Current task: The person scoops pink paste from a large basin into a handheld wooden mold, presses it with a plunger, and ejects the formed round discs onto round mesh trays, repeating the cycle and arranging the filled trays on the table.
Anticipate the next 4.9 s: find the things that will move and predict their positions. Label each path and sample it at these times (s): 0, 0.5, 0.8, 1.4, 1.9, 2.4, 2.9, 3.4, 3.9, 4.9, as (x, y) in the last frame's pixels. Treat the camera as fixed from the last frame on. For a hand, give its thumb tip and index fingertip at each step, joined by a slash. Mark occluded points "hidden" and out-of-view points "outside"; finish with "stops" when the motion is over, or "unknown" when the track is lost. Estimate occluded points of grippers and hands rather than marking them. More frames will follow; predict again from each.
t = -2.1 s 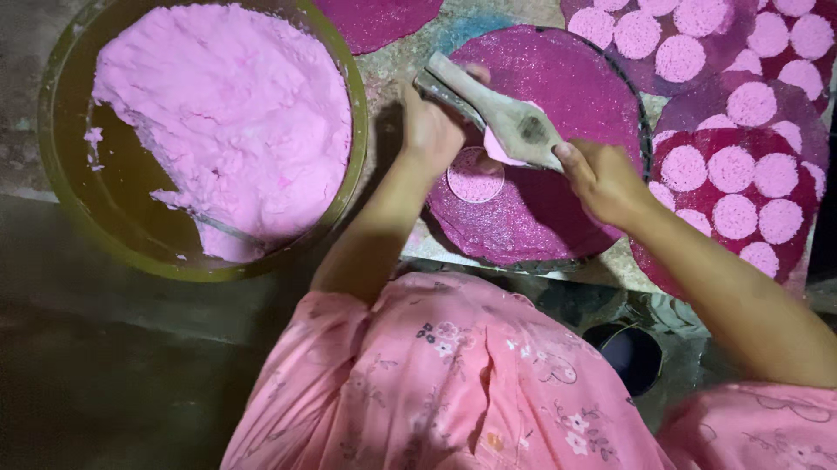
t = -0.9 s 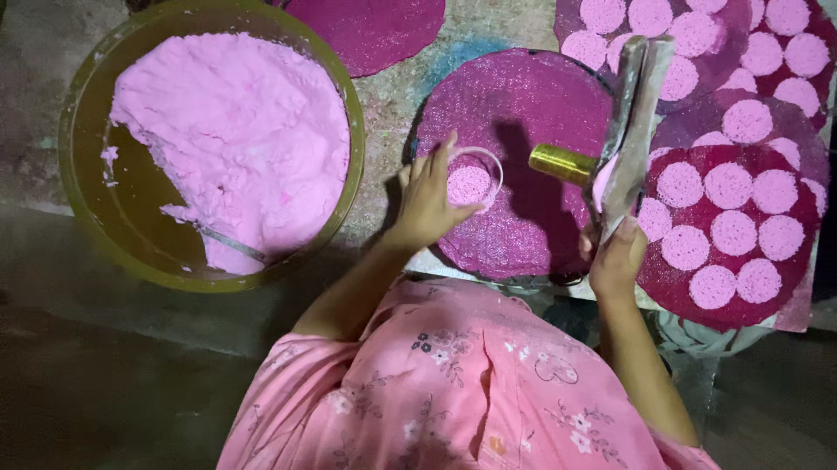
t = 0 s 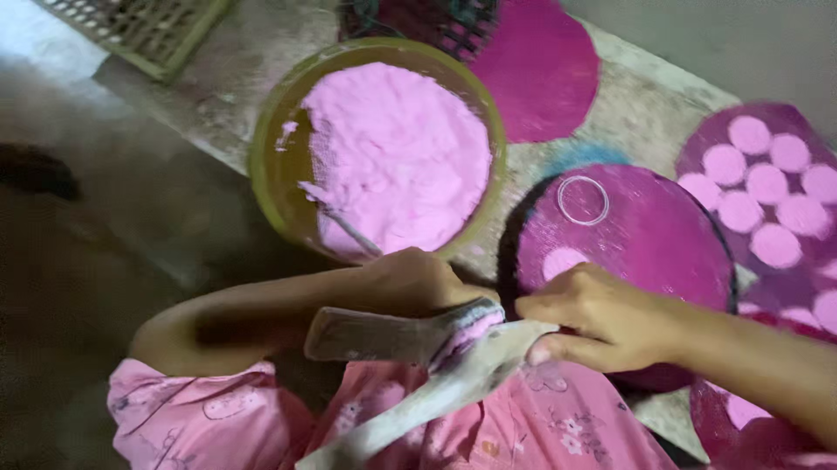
wooden mold with brass tube: (451, 333) (351, 187) (333, 140) (310, 143) (348, 136) (405, 134) (320, 119) (372, 135) (314, 134) (320, 129)
wooden plunger with white piston: (487, 366) (450, 162) (349, 66) (354, 57) (366, 39) (413, 32) (291, 13) (347, 22) (343, 49) (357, 62)
thin wooden spatula: (351, 231) (351, 230) (351, 230) (475, 134) (441, 118) (415, 90) (413, 166) (387, 119) (482, 101) (415, 151)
left hand: (460, 339)/(483, 317) (355, 201)/(388, 191) (359, 158)/(359, 146) (333, 166)/(340, 170) (369, 154)/(380, 153) (422, 153)/(425, 147) (350, 132)/(328, 103) (364, 127)/(348, 95) (341, 161)/(355, 146) (331, 158)/(354, 144)
right hand: (532, 358)/(551, 335) (508, 113)/(497, 98) (376, 243)/(380, 222) (543, 171)/(532, 165) (468, 143)/(460, 109) (446, 144)/(440, 146) (467, 193)/(446, 165) (446, 168)/(441, 132) (526, 155)/(513, 126) (467, 176)/(447, 150)

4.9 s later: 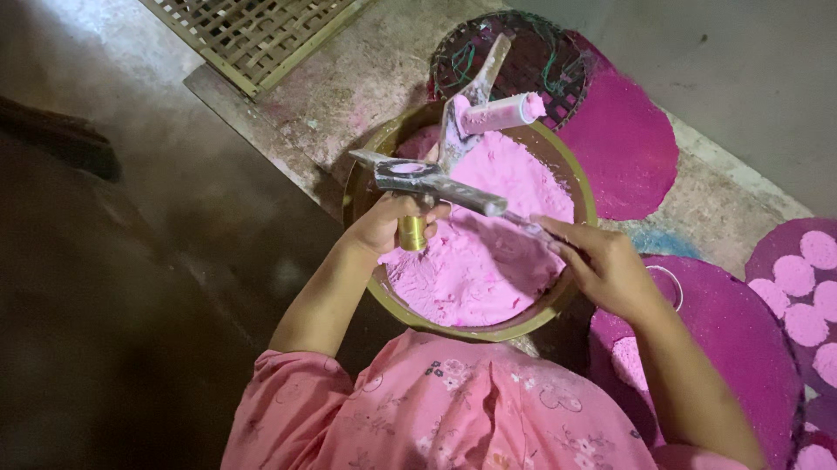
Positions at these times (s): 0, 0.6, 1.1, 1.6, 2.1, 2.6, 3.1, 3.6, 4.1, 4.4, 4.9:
wooden mold with brass tube: (412, 176) (346, 174) (369, 213) (412, 225) (444, 242) (441, 230) (421, 212) (388, 178) (414, 203) (435, 229) (426, 220)
wooden plunger with white piston: (464, 120) (338, 81) (390, 143) (437, 159) (481, 201) (481, 185) (457, 160) (405, 102) (443, 132) (486, 189) (482, 172)
thin wooden spatula: (526, 225) (495, 270) (487, 288) (531, 275) (496, 245) (501, 240) (499, 222) (464, 218) (497, 224) (518, 228) (537, 219)
left hand: (419, 207)/(439, 194) (381, 195)/(383, 189) (398, 216)/(386, 205) (435, 224)/(405, 176) (454, 238)/(450, 221) (449, 244)/(443, 190) (426, 212)/(419, 171) (413, 182)/(391, 142) (419, 194)/(395, 148) (454, 240)/(451, 192) (439, 235)/(438, 204)
right hand: (551, 248)/(536, 219) (515, 309)/(482, 254) (499, 314)/(463, 281) (569, 290)/(541, 276) (495, 255)/(480, 238) (494, 256)/(486, 242) (511, 240)/(502, 225) (492, 244)/(472, 212) (512, 225)/(501, 223) (472, 243)/(471, 230) (497, 232)/(482, 212)

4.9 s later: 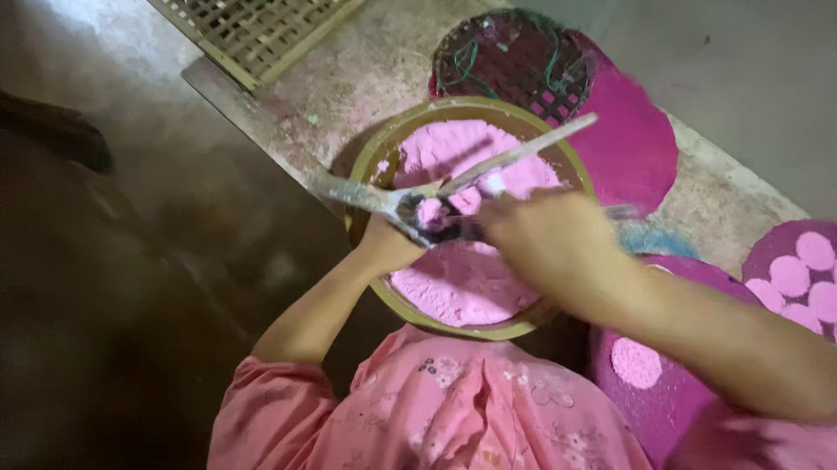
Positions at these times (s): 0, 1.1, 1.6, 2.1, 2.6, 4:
wooden mold with brass tube: (428, 215) (446, 216) (576, 335) (644, 354) outside (603, 388)
wooden plunger with white piston: (484, 167) (539, 135) (733, 418) (728, 412) outside (677, 423)
thin wooden spatula: (543, 215) (445, 264) stops
round magenta mesh tray with black rim: (693, 362) (693, 362) (693, 362) (693, 362) (650, 356) (733, 354)
left hand: (440, 231)/(439, 199) (461, 249)/(476, 244) (599, 375)/(597, 345) (646, 398)/(690, 366) (559, 336)/(561, 316) (656, 267)/(719, 284)
right hand: (501, 229)/(486, 208) (568, 212)/(560, 162) (705, 416)/(780, 413) outside/(719, 392) outside outside/(615, 447)

